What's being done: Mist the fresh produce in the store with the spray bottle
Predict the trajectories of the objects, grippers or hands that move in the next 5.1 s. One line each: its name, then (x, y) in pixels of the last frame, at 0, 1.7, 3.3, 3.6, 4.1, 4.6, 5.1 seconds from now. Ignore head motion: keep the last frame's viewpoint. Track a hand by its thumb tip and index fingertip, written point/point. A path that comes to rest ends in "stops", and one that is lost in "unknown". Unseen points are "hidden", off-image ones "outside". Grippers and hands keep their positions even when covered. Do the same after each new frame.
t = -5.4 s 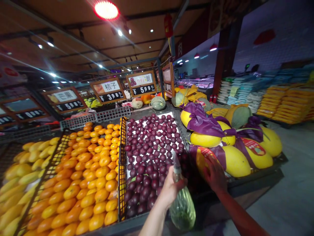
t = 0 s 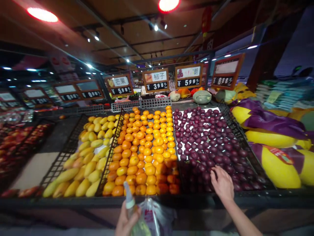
clear spray bottle with white nozzle: hidden (142, 171) (147, 141) (146, 165) (141, 233) outside outside

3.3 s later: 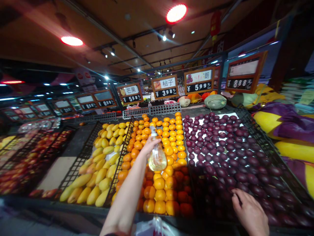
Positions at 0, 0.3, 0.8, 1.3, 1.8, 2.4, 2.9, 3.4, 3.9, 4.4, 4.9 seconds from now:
clear spray bottle with white nozzle: (156, 152) (155, 180) outside outside outside outside outside outside (77, 203) (82, 189) (86, 177)

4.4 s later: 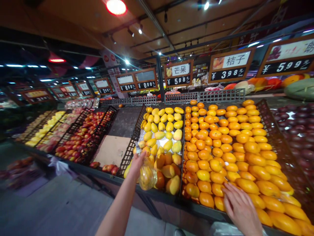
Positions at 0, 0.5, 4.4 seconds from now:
clear spray bottle with white nozzle: (166, 174) (167, 161) (32, 183)
right hand: (225, 198)/(222, 190) (226, 198)/(223, 190) (86, 160)/(91, 159)

